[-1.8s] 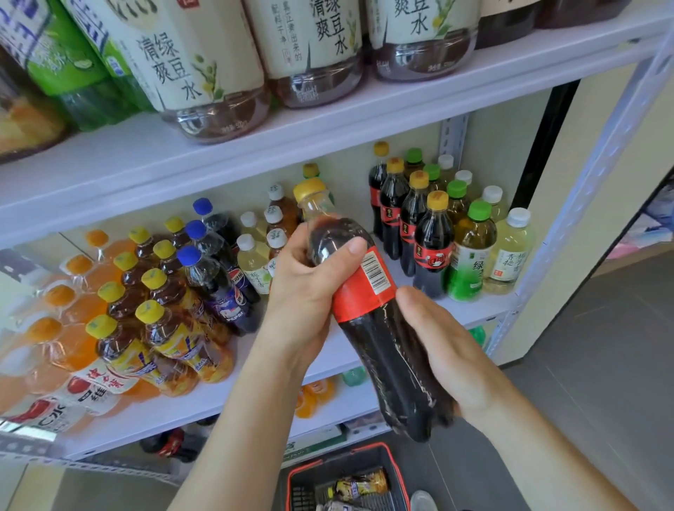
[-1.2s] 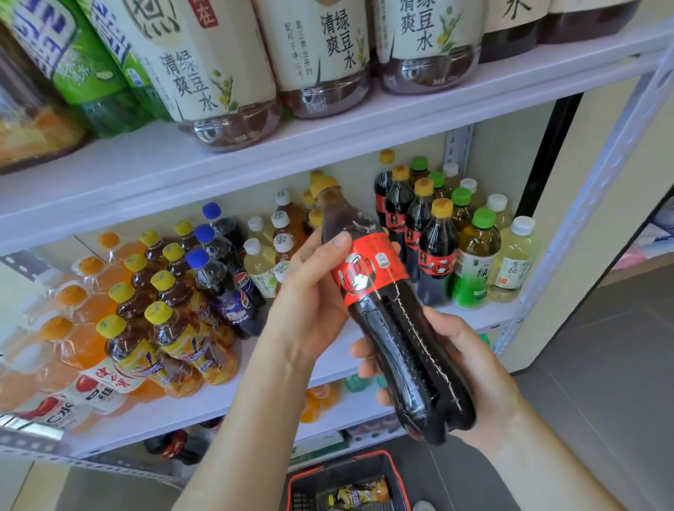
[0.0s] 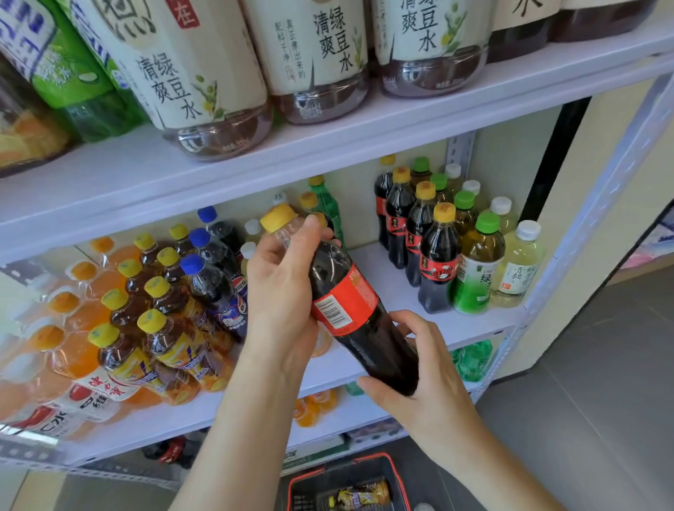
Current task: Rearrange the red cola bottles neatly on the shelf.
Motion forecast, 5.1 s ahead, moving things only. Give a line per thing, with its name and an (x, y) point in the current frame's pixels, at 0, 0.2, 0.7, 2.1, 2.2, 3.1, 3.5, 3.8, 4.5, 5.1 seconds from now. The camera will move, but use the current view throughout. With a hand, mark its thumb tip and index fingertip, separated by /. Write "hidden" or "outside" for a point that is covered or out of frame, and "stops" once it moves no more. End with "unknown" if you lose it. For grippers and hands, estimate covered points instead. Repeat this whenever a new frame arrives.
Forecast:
cola bottle with red label and yellow cap: (439, 260) (439, 260) (439, 260) (439, 260) (439, 260) (439, 260) (440, 274) (408, 295) (382, 291) (383, 294)
left hand: (317, 221)/(323, 225) (317, 224)/(321, 216) (329, 227)/(304, 215) (285, 285)/(284, 251) (294, 295)/(288, 257) (387, 257)/(406, 242) (448, 253)/(441, 229) (402, 241)/(382, 242) (367, 246)/(338, 222) (383, 257)/(371, 248)
right hand: (358, 382)/(382, 321) (372, 379)/(394, 316) (372, 372)/(385, 316) (335, 322)/(340, 273) (333, 319)/(338, 274) (432, 281)/(424, 268) (453, 284)/(462, 252) (455, 292)/(429, 286) (417, 355)/(404, 329) (431, 316)/(394, 326)

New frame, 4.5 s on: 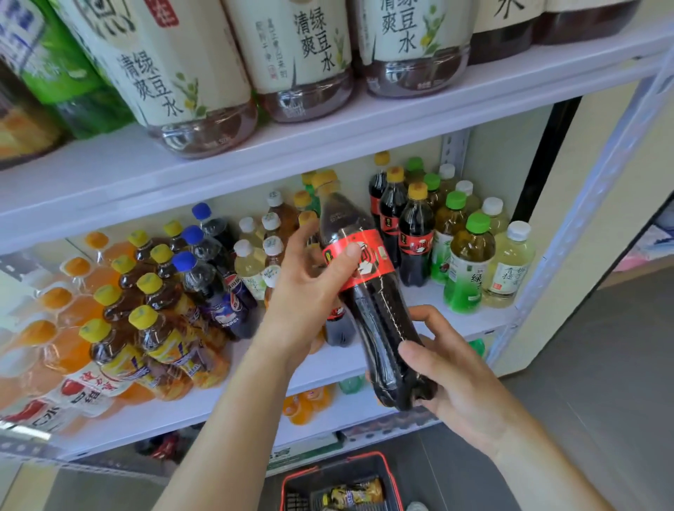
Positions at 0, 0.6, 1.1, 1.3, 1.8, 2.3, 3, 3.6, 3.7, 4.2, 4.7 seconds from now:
cola bottle with red label and yellow cap: (369, 290) (370, 293) (375, 286) (386, 280) (379, 281) (382, 284) (409, 278) (425, 274) (424, 272) (407, 260) (361, 219)
left hand: (352, 245)/(326, 221) (368, 256)/(359, 247) (375, 235)/(363, 229) (381, 236)/(351, 226) (368, 240)/(350, 228) (369, 220)/(364, 226) (395, 226)/(397, 203) (398, 216)/(391, 220) (396, 222)/(393, 218) (392, 221)/(375, 213) (357, 199)/(342, 194)
right hand: (398, 352)/(389, 327) (415, 315)/(380, 324) (399, 336)/(396, 323) (391, 341)/(413, 312) (441, 290)/(399, 311) (400, 334)/(401, 312) (439, 318)/(400, 322) (410, 335)/(434, 295) (416, 325)/(426, 286) (405, 299)/(417, 264) (421, 242)/(432, 201)

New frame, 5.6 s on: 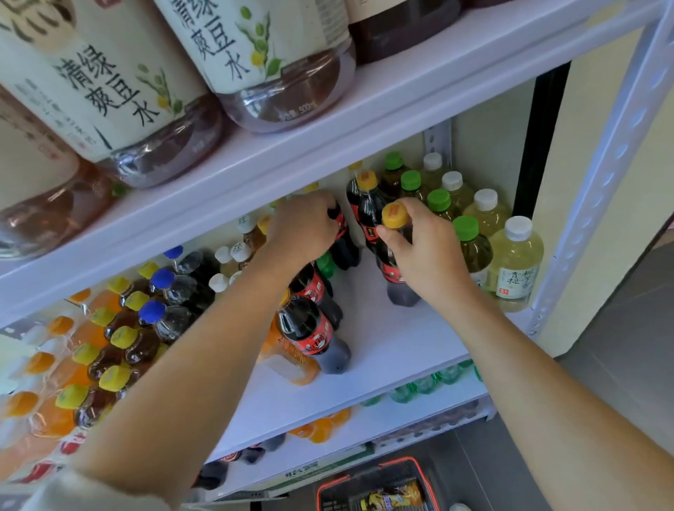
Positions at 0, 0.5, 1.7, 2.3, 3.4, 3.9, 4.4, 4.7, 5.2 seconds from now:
cola bottle with red label and yellow cap: (339, 230) (321, 220) stops
cola bottle with red label and yellow cap: (397, 258) (385, 331) (356, 338) (353, 332) (348, 349) (345, 368) (332, 357) (340, 353) (351, 342)
left hand: (325, 218)/(329, 199) (409, 348)/(398, 315) (344, 336)/(342, 297) (328, 315)/(339, 290) (338, 301)/(327, 278) (304, 322)/(325, 288) (291, 278)/(289, 274) (284, 258)/(296, 264) (306, 241)/(310, 256)
right hand: (380, 225)/(391, 214) (397, 220)/(390, 197) (377, 370)/(370, 334) (351, 423)/(366, 362) (345, 418)/(375, 365) (364, 389)/(332, 419) (336, 426)/(353, 368) (332, 431)/(365, 351) (364, 420)/(380, 362)

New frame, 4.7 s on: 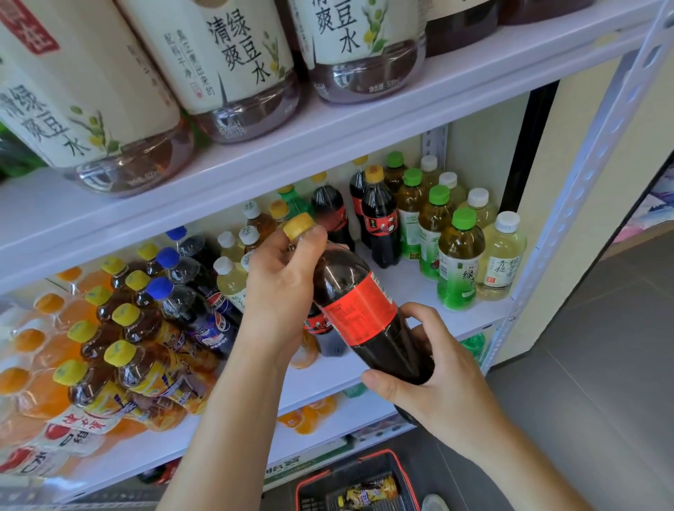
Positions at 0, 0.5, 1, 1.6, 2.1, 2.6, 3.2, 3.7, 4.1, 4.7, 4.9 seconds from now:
cola bottle with red label and yellow cap: (364, 318) (375, 308) (380, 303) (337, 241) (335, 239) (334, 242) (325, 218) stops
cola bottle with red label and yellow cap: (380, 217) (380, 217) (380, 217) (380, 217) (385, 217) (384, 227) (415, 330) (279, 445) outside (393, 436) (448, 365)
left hand: (321, 227)/(327, 236) (344, 212)/(342, 229) (355, 230)/(347, 239) (337, 210)/(319, 203) (325, 197)/(314, 188) (325, 202)/(316, 189) (428, 324)/(427, 307) (332, 404)/(315, 366) (256, 464)/(312, 387) (344, 318)/(365, 294) (399, 276)/(406, 260)
right hand: (367, 379)/(388, 316) (390, 373)/(400, 326) (388, 360)/(406, 318) (392, 287)/(397, 249) (374, 191)/(380, 161) (374, 198)/(377, 188) (451, 207)/(439, 188) (308, 493)/(334, 411) outside (431, 447)/(404, 408) (453, 396)/(412, 382)

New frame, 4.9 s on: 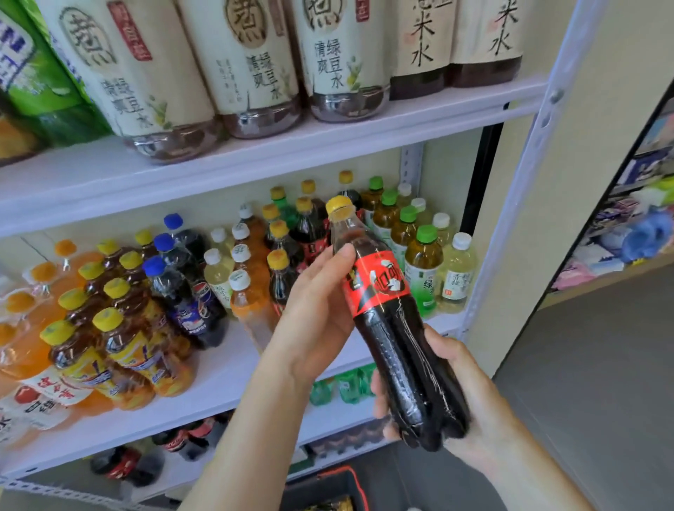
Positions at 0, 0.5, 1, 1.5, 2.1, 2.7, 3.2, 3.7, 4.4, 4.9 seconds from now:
cola bottle with red label and yellow cap: (389, 316) (388, 250) (386, 248) (396, 251) (378, 258) (348, 245) (329, 270) stops
cola bottle with red label and yellow cap: (350, 196) (350, 196) (350, 196) (350, 196) (350, 196) (350, 196) (362, 216) (362, 236) (360, 276) (359, 272)
left hand: (360, 252)/(370, 251) (370, 232)/(352, 216) (341, 209)/(358, 209) (380, 238)/(358, 234) (350, 229)/(338, 231) (315, 239)/(314, 223) (358, 211)/(355, 191) (369, 210)/(355, 201) (314, 199)/(319, 208) (309, 193)/(307, 210)
right hand: (396, 358)/(366, 351) (400, 293)/(380, 283) (406, 297)/(371, 316) (392, 328)/(408, 284) (364, 316)/(368, 288) (415, 264)/(409, 238) (412, 252)/(409, 221) (399, 271)/(400, 240) (417, 291)/(400, 298) (432, 296)/(400, 296)

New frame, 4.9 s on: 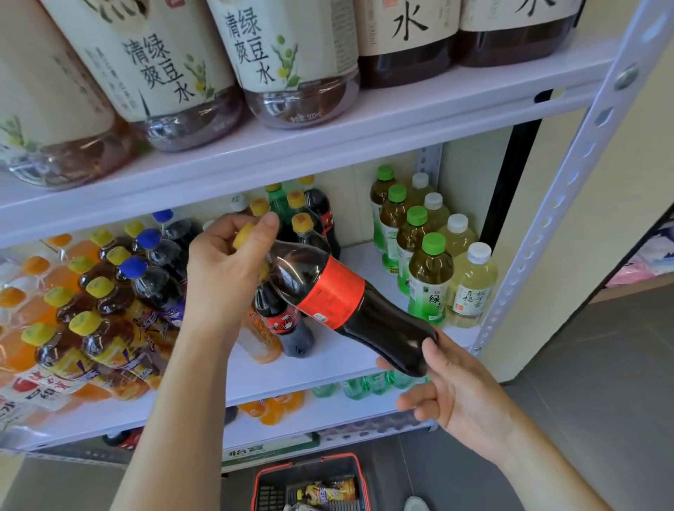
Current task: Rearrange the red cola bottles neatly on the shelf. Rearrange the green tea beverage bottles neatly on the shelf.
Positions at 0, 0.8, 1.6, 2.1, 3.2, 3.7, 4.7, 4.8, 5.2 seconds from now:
green tea bottle with green cap: (430, 280) (430, 280) (430, 280) (430, 280) (409, 277) (374, 284) (391, 295) (390, 293) (394, 286)
left hand: (268, 210)/(272, 227) (313, 201)/(289, 232) (307, 212)/(281, 240) (331, 238)/(296, 250) (390, 276)/(373, 238) (364, 242)/(371, 237) (344, 214)/(346, 235) (345, 214)/(349, 234) (370, 204)/(369, 221)
right hand: (418, 342)/(388, 326) (399, 340)/(381, 337) (387, 339)/(371, 358) (384, 322)/(392, 343) (396, 245)/(403, 215) (428, 280)/(376, 300) (399, 357)/(434, 305) (394, 357)/(426, 299) (413, 333)/(423, 303)

